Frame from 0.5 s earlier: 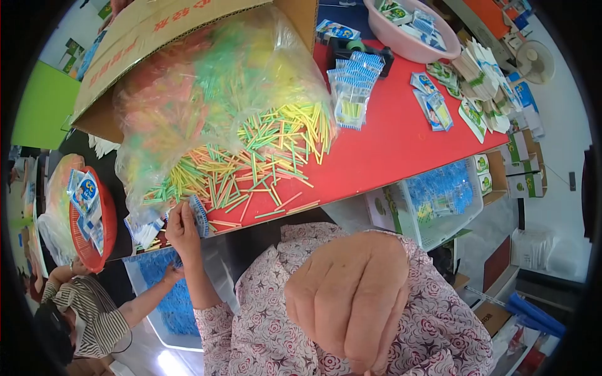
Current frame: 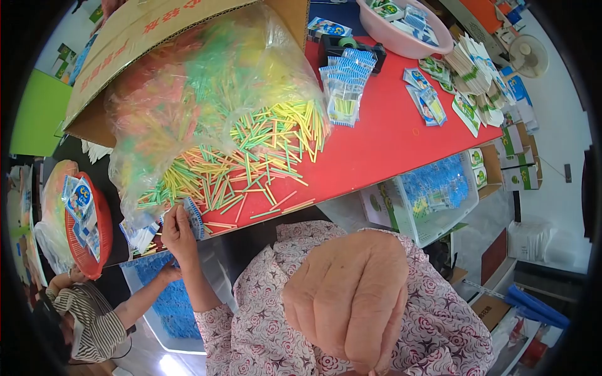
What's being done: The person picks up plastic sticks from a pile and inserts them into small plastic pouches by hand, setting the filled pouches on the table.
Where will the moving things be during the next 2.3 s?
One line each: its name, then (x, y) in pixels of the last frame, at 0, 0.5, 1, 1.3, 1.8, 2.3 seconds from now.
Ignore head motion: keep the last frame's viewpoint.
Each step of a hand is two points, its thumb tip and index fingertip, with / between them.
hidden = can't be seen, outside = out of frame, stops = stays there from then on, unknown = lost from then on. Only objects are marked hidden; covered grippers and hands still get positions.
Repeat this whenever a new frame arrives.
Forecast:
pink plastic stick: (372, 373) (373, 371) (357, 370) stops
right hand: (374, 371)/(369, 363) (376, 372)/(372, 359) (357, 369)/(353, 354) (352, 368)/(346, 357) (353, 361)/(339, 351) (351, 358)/(348, 348)

